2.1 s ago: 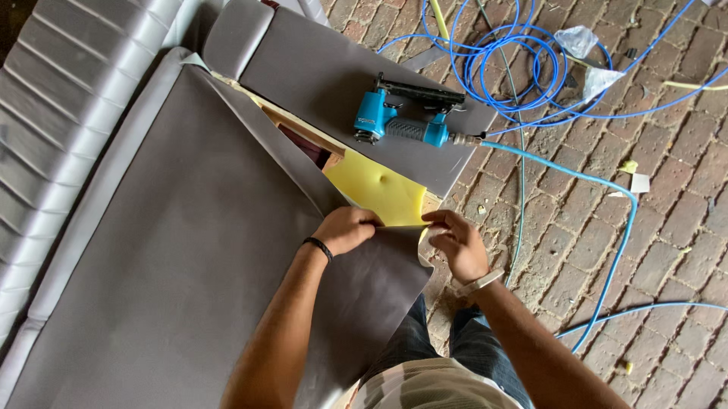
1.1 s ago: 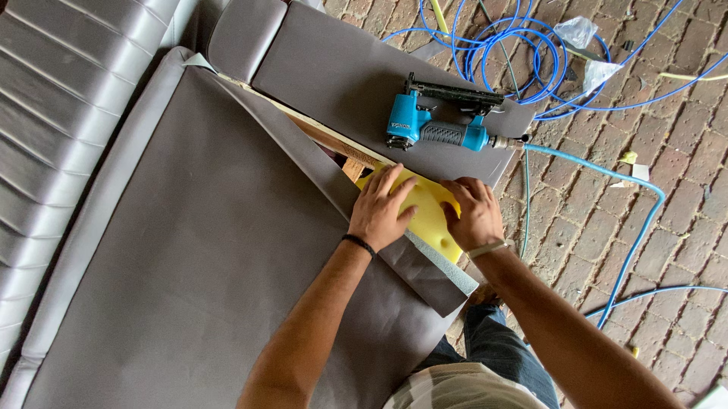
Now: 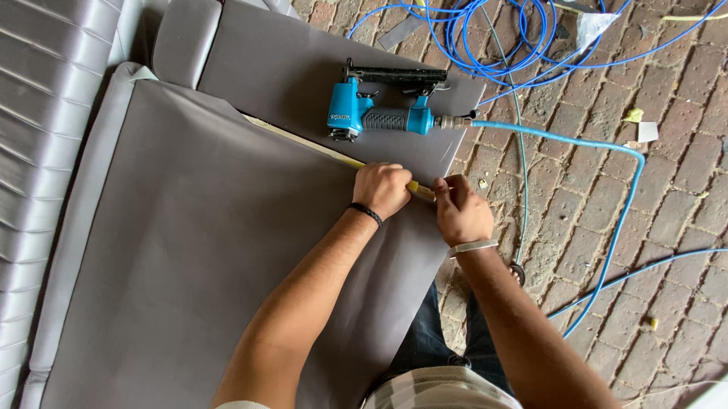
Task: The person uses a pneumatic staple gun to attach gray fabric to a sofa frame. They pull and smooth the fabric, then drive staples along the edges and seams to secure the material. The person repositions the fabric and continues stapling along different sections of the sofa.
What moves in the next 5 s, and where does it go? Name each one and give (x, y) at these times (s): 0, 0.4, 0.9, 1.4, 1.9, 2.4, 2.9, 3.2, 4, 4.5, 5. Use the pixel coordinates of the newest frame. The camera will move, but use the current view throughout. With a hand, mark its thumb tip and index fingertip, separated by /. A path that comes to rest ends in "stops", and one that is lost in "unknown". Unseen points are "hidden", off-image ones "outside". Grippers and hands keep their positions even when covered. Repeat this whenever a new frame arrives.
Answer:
blue pneumatic staple gun: (381, 106) (381, 106) (381, 106) (381, 106) (381, 106) (380, 99) (507, 158) (479, 229) (463, 227) (470, 233) (509, 238)
gray upholstery fabric sheet: (227, 261) (236, 246) (247, 234) (233, 224) (227, 231) (222, 277) (231, 291) (244, 286) (263, 278) (271, 286) (276, 285)
left hand: (398, 182)/(397, 187) (401, 171)/(400, 178) (405, 175)/(403, 183) (410, 189)/(394, 152) (439, 209)/(416, 163) (435, 203)/(417, 162) (432, 202)/(414, 160) (432, 202)/(411, 158) (424, 201)/(405, 159) (421, 191)/(403, 160) (421, 190)/(405, 158)
right hand: (439, 181)/(445, 186) (444, 164)/(455, 164) (453, 166)/(455, 174) (459, 162)/(453, 173) (457, 170)/(451, 177) (388, 148)/(389, 95) (499, 191)/(500, 155) (465, 245)/(461, 229) (455, 243)/(452, 233) (459, 246)/(455, 233) (498, 253)/(501, 255)

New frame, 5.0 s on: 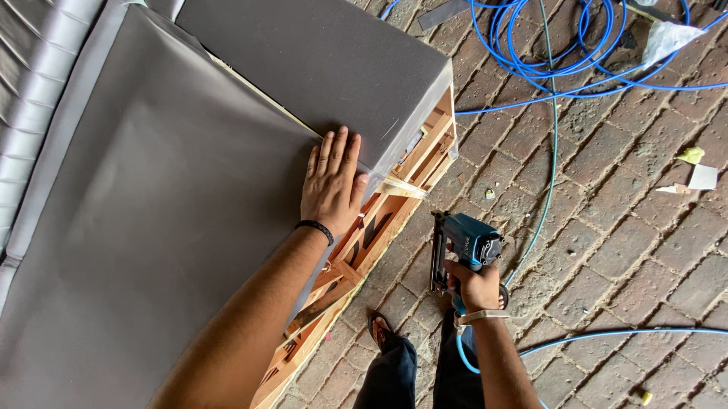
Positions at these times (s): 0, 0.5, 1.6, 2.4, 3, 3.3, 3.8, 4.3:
blue pneumatic staple gun: (464, 252) (387, 159) (296, 164) (296, 164) (296, 164) (296, 164) (295, 165) (338, 363)
gray upholstery fabric sheet: (165, 227) (122, 262) outside outside (74, 394) (77, 389) (85, 387) (94, 375)
left hand: (365, 173)/(355, 134) (375, 176)/(364, 143) (274, 353)/(270, 347) (268, 335)/(273, 332) (265, 313)/(243, 285) (290, 329)/(264, 290) (288, 328)/(262, 291) (273, 320)/(260, 291)
right hand: (448, 266)/(452, 269) (380, 200)/(393, 145) (287, 326)/(284, 320) (286, 308)/(286, 309) (293, 315)/(295, 321) (291, 321)/(293, 326) (301, 198)/(280, 123) (338, 351)/(334, 344)

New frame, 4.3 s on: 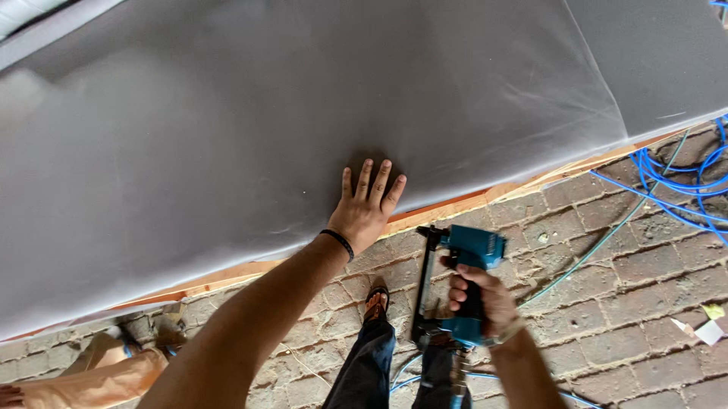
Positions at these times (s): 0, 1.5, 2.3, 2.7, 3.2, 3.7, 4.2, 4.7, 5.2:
blue pneumatic staple gun: (461, 278) (549, 202) (560, 224) (543, 227) (500, 249) (465, 242) (411, 272) (384, 275) (326, 268)
gray upholstery fabric sheet: (279, 136) (356, 107) (376, 105) (366, 111) (373, 122) (370, 118) (282, 150) (256, 166) (229, 170)
left hand: (384, 208)/(402, 175) (514, 171)/(538, 134) (511, 181)/(546, 141) (491, 164)/(545, 138) (468, 186)/(498, 149) (453, 181)/(488, 148) (390, 173)/(396, 142) (337, 242)/(347, 204) (283, 223)/(283, 189)
right hand: (460, 268)/(442, 262) (524, 182)/(524, 183) (534, 223)/(542, 211) (518, 225)/(522, 216) (518, 250)/(491, 235) (477, 236)/(458, 234) (427, 265)/(404, 258) (382, 270)/(380, 260) (309, 255)/(324, 248)

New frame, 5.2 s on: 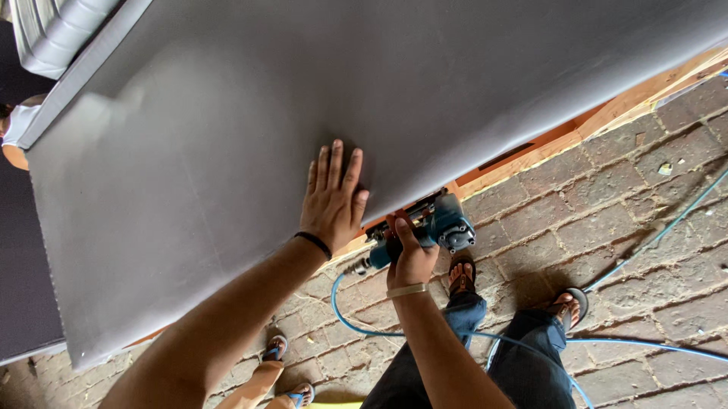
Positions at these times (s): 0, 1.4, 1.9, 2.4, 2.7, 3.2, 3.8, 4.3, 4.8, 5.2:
blue pneumatic staple gun: (423, 231) (438, 256) (406, 260) (374, 269) (349, 274) (446, 298) outside outside outside hidden
gray upholstery fabric sheet: (301, 136) (262, 132) (272, 120) (268, 120) (261, 127) (339, 36) stops
left hand: (366, 188)/(359, 149) (363, 199)/(405, 167) (386, 193)/(413, 164) (360, 202)/(389, 165) (355, 198)/(382, 158) (381, 200)/(384, 158) (456, 161)/(434, 109) (706, 57)/outside outside outside
right hand: (399, 220)/(413, 211) (427, 252)/(423, 239) (427, 247)/(402, 242) (402, 249)/(376, 253) (371, 255)/(347, 264) (466, 281)/(431, 272) outside outside outside unknown

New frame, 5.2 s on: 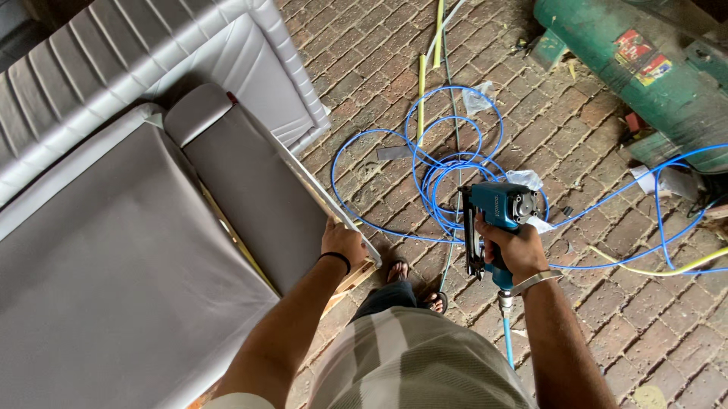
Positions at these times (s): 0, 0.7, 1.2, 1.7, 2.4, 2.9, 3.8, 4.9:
blue pneumatic staple gun: (495, 225) (566, 168) (488, 185) (193, 208) (112, 83) (86, 139) (240, 202) (240, 202)
gray upholstery fabric sheet: (114, 290) (114, 290) (114, 290) (114, 290) (114, 290) (114, 290) (114, 290) (187, 303)
left hand: (365, 246)/(356, 241) (428, 146)/(425, 147) (463, 160)/(469, 164) (359, 175)/(364, 187) (268, 151)/(262, 184) (274, 152)/(265, 186) (250, 156)/(251, 163) (179, 163)/(180, 166)
right hand: (479, 226)/(477, 224) (540, 176)/(546, 197) (458, 197)/(494, 207) (193, 214)/(203, 237) (126, 90)/(112, 110) (111, 138)/(83, 161) (214, 189)/(212, 198) (164, 142)/(157, 138)

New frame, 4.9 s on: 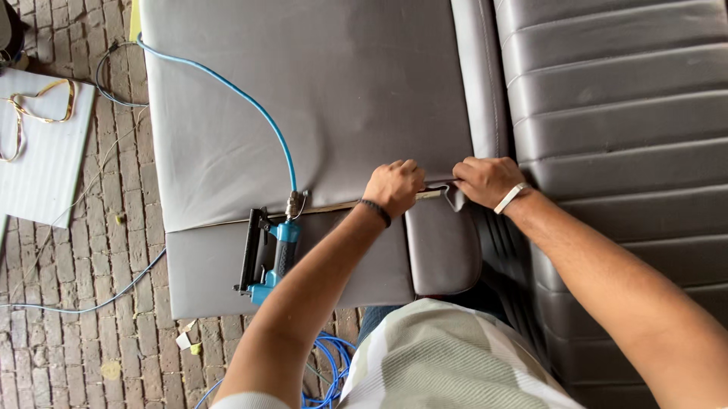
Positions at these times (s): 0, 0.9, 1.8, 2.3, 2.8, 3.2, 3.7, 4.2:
left hand: (417, 184)/(416, 182) (435, 181)/(433, 187) (361, 190)/(363, 187) (373, 189)/(377, 177) (369, 196)/(371, 195) (371, 208)/(374, 198) (380, 217)/(380, 197) (384, 209)/(389, 197)
right hand: (455, 181)/(462, 176) (460, 171)/(458, 173) (415, 201)/(417, 187) (410, 179)/(403, 180) (411, 180)/(404, 182) (413, 188)/(406, 195) (414, 191)/(406, 195) (413, 195)/(409, 198)

